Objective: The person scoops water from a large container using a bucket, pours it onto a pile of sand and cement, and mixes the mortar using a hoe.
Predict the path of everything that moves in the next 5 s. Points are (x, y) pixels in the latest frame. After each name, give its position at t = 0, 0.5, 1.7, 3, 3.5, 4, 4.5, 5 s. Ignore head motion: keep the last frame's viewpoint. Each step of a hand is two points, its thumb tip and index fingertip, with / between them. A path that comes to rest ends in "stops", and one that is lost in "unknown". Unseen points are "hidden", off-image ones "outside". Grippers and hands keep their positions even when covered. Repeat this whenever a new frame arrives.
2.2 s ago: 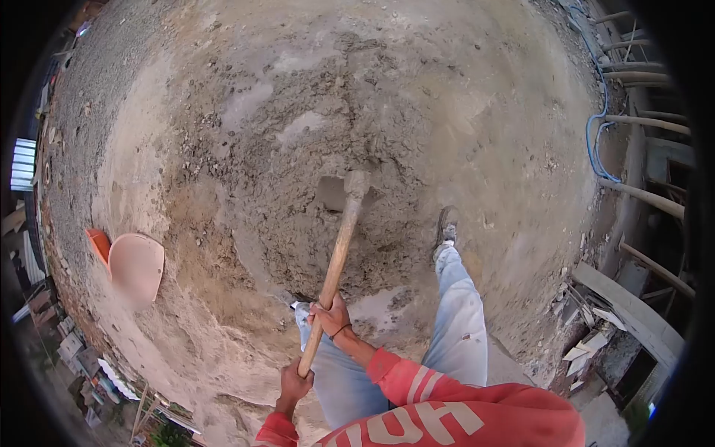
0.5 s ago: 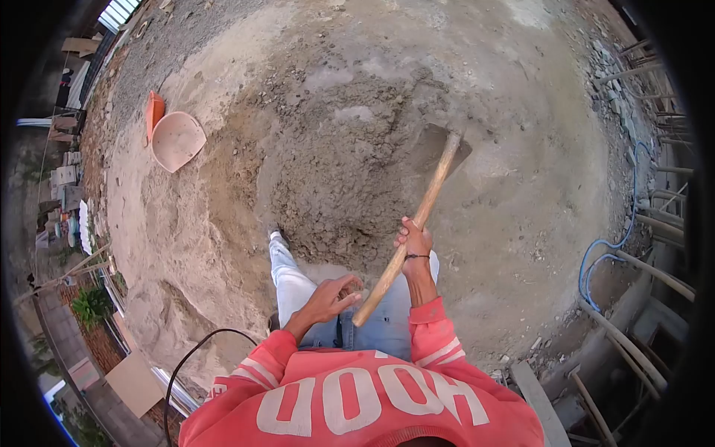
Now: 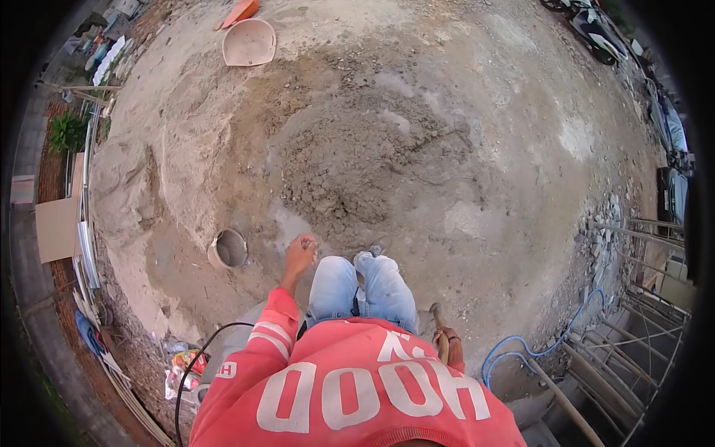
wooden-handled hoe: (440, 330) (451, 309) (352, 288) (398, 185) (366, 140) (373, 146) (385, 176) (367, 122)
left hand: (314, 244)/(313, 242) (331, 299)/(330, 298) (354, 280)/(354, 281) (393, 184)/(394, 185) (371, 117)/(370, 123) (383, 148)/(381, 152) (405, 177)/(399, 179) (375, 123)/(375, 126)
right hand: (439, 325)/(440, 328) (453, 329)/(455, 332) (408, 272)/(400, 266) (432, 163)/(429, 159) (454, 134)/(445, 128) (428, 179)/(426, 172) (449, 219)/(448, 213) (418, 156)/(416, 150)

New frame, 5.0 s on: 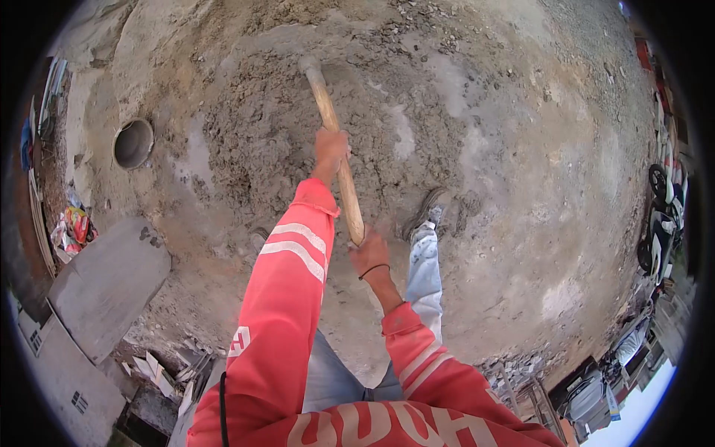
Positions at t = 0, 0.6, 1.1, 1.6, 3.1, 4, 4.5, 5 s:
wooden-handled hoe: (330, 121) (357, 186) (431, 138) (351, 198) (410, 113) (353, 238) (431, 119) (463, 81)
left hand: (344, 131)/(341, 134) (379, 226)/(371, 215) (432, 156)/(421, 150) (361, 235)/(351, 224) (408, 135)/(399, 130) (359, 256)/(350, 249) (455, 152)/(446, 143) (450, 97)/(441, 86)
right hand: (353, 244)/(362, 230) (351, 324)/(360, 316) (385, 237)/(391, 236) (328, 328)/(334, 320) (382, 227)/(391, 221) (334, 342)/(338, 336) (389, 257)/(401, 248) (442, 159)/(444, 155)

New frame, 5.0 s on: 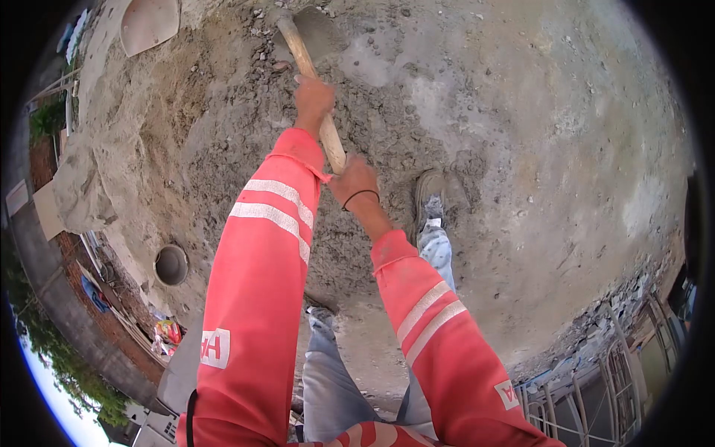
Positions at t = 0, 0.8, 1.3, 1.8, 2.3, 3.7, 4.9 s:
wooden-handled hoe: (306, 69) (273, 232) (256, 240) (334, 56) (349, 167) (337, 77) (337, 283)
left hand: (322, 91)/(305, 88) (296, 257)/(289, 249) (275, 279)/(269, 272) (356, 70)/(351, 77) (370, 188)/(365, 187) (359, 89)/(346, 89) (343, 305)/(341, 297)
right hand: (335, 184)/(344, 171) (307, 339)/(317, 330) (320, 347)/(325, 333) (360, 167)/(369, 154) (349, 287)/(369, 279) (380, 201)/(387, 180) (303, 360)/(299, 353)

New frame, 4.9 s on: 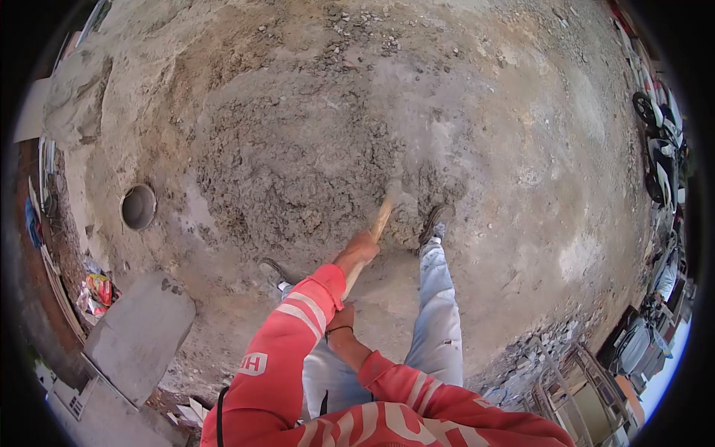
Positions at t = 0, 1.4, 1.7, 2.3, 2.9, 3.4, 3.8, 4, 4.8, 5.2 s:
wooden-handled hoe: (379, 227) (338, 149) (337, 213) (327, 59) (337, 119) (310, 233) (330, 72) (361, 55) (332, 188) (299, 263)
left hand: (374, 250)/(368, 246) (350, 163)/(347, 168) (356, 231)/(350, 236) (340, 74)/(321, 61) (347, 135)/(335, 132) (331, 261)/(325, 263) (350, 83)/(339, 82) (371, 70)/(365, 73) (343, 215)/(334, 210) (310, 307)/(298, 293)
right hand: (330, 296)/(322, 292) (351, 255)/(358, 243) (358, 316)/(363, 309) (342, 118)/(343, 113) (339, 198)/(349, 196) (334, 338)/(342, 327) (355, 163)/(359, 147) (371, 124)/(373, 120) (317, 287)/(332, 282) (305, 362)/(312, 350)

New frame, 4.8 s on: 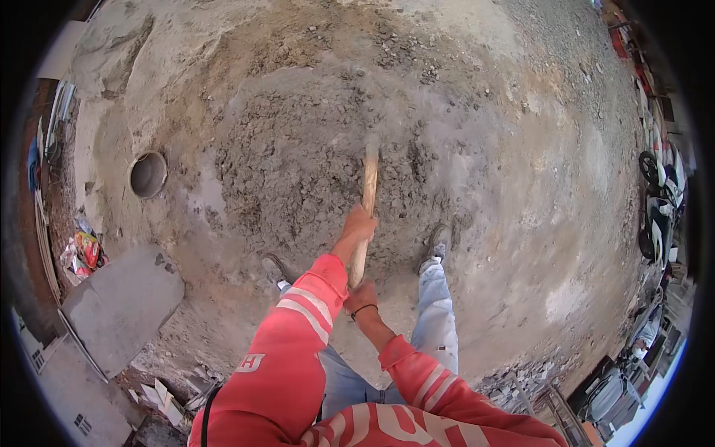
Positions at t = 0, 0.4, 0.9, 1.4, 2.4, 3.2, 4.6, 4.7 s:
wooden-handled hoe: (369, 196) (319, 262) (424, 119) (416, 174) (300, 245) (314, 225) (258, 138) (289, 160)
left hand: (373, 223)/(365, 217) (326, 305)/(315, 290) (427, 129)/(420, 131) (419, 189)/(411, 191) (313, 241)/(308, 246) (332, 229)/(328, 230) (275, 140)/(272, 143) (303, 165)/(301, 168)
right hand: (338, 287)/(351, 284) (307, 360)/(316, 349) (414, 199)/(419, 189) (405, 251)/(412, 248) (394, 344)/(397, 332) (367, 311)/(373, 297) (309, 230)/(315, 215) (324, 245)/(331, 232)

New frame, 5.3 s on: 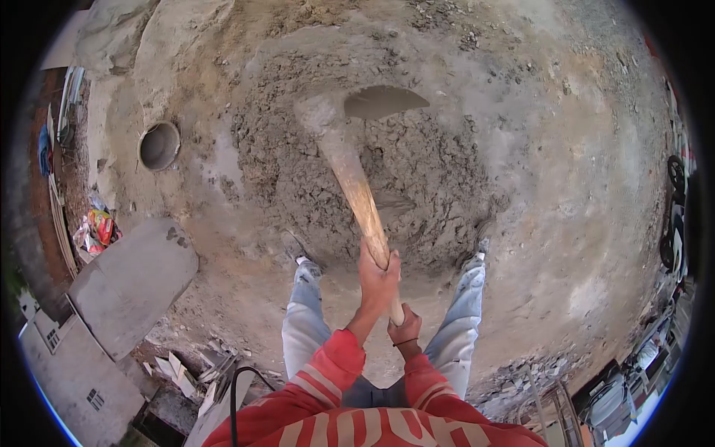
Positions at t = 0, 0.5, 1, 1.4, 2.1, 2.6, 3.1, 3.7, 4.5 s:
wooden-handled hoe: (364, 210) (404, 165) (324, 251) (257, 193) (357, 285) (180, 211) (224, 220) (356, 263) (199, 242)
left hand: (396, 252)/(383, 241) (412, 183)/(401, 176) (336, 276)/(331, 275) (275, 195)/(258, 198) (357, 278)/(355, 278) (193, 204)/(193, 207) (244, 214)/(247, 215) (363, 249)/(364, 256) (212, 234)/(212, 236)
right hand: (391, 317)/(397, 309) (407, 262)/(414, 252) (365, 343)/(368, 336) (318, 257)/(320, 239) (473, 329)/(471, 322) (220, 240)/(219, 230) (264, 251)/(267, 238) (469, 311)/(467, 300) (232, 271)/(233, 259)

